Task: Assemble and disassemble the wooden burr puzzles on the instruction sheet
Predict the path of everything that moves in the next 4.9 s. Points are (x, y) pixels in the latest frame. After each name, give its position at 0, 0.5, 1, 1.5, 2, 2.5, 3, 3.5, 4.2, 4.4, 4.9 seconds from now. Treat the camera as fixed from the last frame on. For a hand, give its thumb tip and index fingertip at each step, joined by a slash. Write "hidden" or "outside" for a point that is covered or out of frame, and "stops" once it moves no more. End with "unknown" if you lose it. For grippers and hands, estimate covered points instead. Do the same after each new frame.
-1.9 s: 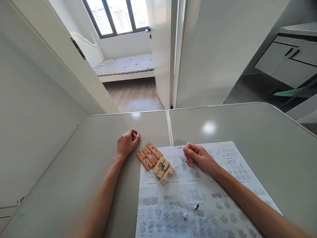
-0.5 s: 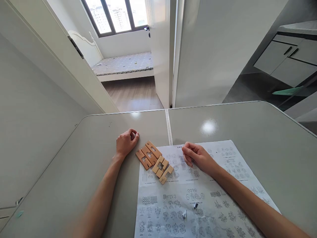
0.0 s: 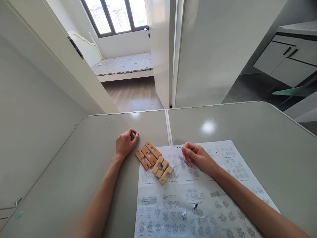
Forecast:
left hand: (137, 134)/(136, 135) (137, 134)/(136, 135) (137, 134)/(136, 135) (137, 134)/(136, 136) (144, 138)/(140, 140) (147, 143)/(141, 142) (147, 143)/(141, 142) (149, 153)/(151, 143) (148, 149)/(149, 143) stops

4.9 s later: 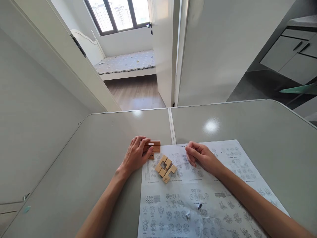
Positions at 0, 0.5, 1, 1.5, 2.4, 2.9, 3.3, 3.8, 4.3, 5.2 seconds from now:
brown wooden slat with closed slot: (152, 143) (152, 144) (152, 144) (152, 144) (150, 144) (150, 143) (150, 143) (150, 143) (150, 143) (143, 142)
left hand: (151, 147)/(151, 142) (151, 147)/(152, 143) (151, 147)/(152, 143) (151, 148)/(152, 143) (153, 147)/(146, 149) (154, 147)/(145, 148) (153, 147)/(145, 148) (153, 147)/(146, 148) (152, 147)/(145, 147) (146, 142)/(141, 150)

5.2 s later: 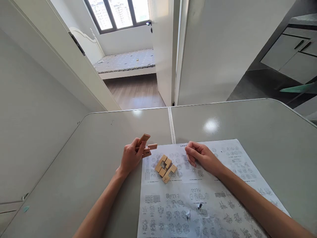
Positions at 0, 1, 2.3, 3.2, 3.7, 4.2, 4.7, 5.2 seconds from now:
brown wooden slat with closed slot: (142, 141) (153, 148) (160, 155) (155, 149) (158, 150) (159, 149) stops
brown wooden slat with side notch: (151, 147) (164, 157) (171, 162) (172, 154) (171, 155) (172, 153) (172, 155) (172, 156)
brown slotted wooden slat: (146, 153) (156, 163) (161, 172) (157, 169) (159, 172) (161, 172) stops
left hand: (145, 141)/(141, 149) (154, 147)/(153, 157) (158, 156)/(155, 164) (154, 151)/(158, 154) (155, 155)/(161, 150) (157, 157)/(160, 141) (157, 156)/(160, 138) (157, 156)/(163, 140)
right hand: (186, 147)/(191, 156) (180, 157)/(185, 164) (172, 163)/(170, 168) (178, 153)/(175, 158) (174, 155)/(175, 161) (175, 153)/(177, 161) (174, 155)/(178, 163) (173, 157)/(170, 163)

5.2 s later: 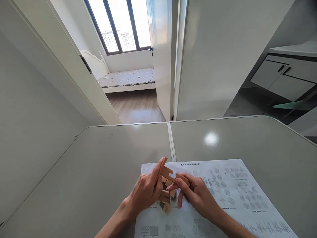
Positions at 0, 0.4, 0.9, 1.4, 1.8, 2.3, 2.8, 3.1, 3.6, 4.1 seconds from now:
brown wooden slat with closed slot: (161, 168) (163, 169) (163, 168) (163, 165) (153, 157) (154, 157) (155, 158) (155, 161) (170, 160) (167, 161)
brown wooden slat with side notch: (174, 178) (176, 178) (176, 177) (177, 176) (180, 170) (200, 186) (199, 205) (191, 196) (189, 191) (205, 167)
brown slotted wooden slat: (163, 196) (166, 196) (167, 195) (168, 192) (159, 183) (158, 185) (158, 186) (161, 191) (173, 191) hidden
left hand: (158, 177)/(164, 158) (161, 177)/(165, 158) (161, 177)/(164, 158) (162, 173)/(166, 168) (154, 163)/(160, 161) (156, 162)/(161, 160) (157, 162)/(161, 161) (155, 167)/(160, 161) (170, 166)/(175, 163) (170, 171)/(177, 171)
right hand: (176, 179)/(173, 186) (176, 180)/(172, 186) (177, 180)/(169, 183) (180, 178)/(181, 193) (186, 172)/(185, 187) (192, 169)/(199, 183) (180, 191)/(175, 195) (176, 202)/(173, 204) (176, 185)/(180, 189) (212, 164)/(208, 166)

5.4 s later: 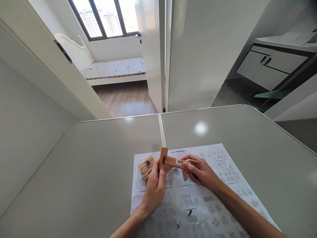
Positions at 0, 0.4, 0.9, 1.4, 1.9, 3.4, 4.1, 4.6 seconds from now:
left hand: (165, 165)/(168, 159) (166, 166)/(168, 156) (168, 169)/(165, 153) (167, 168)/(163, 152) (167, 168)/(163, 152) (167, 168)/(165, 152) stops

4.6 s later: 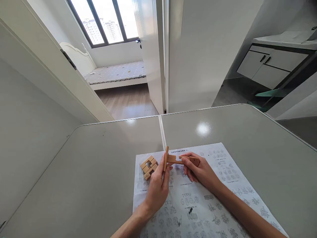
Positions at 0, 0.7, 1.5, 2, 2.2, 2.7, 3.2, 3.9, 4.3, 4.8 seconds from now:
brown wooden slat with closed slot: (166, 159) (166, 159) (168, 160) (167, 159) (167, 159) (168, 160) (174, 162) (173, 167) (176, 171) (172, 171)
brown wooden slat with side notch: (181, 161) (180, 162) (180, 162) (180, 162) (180, 162) (180, 162) (179, 163) (176, 167) (179, 170) (178, 170)
left hand: (169, 168)/(166, 152) (169, 168)/(165, 152) (170, 168)/(167, 152) (170, 168)/(165, 151) (170, 168)/(165, 152) (171, 169)/(167, 152) (176, 174)/(174, 154) (175, 171)/(171, 158) (163, 169)/(181, 165) (160, 165)/(176, 164)
right hand: (182, 157)/(180, 161) (181, 159)/(179, 162) (181, 160)/(180, 163) (180, 159)/(179, 162) (181, 159)/(179, 161) (181, 159)/(182, 164) (179, 161)/(181, 166) (179, 166)/(176, 168) stops

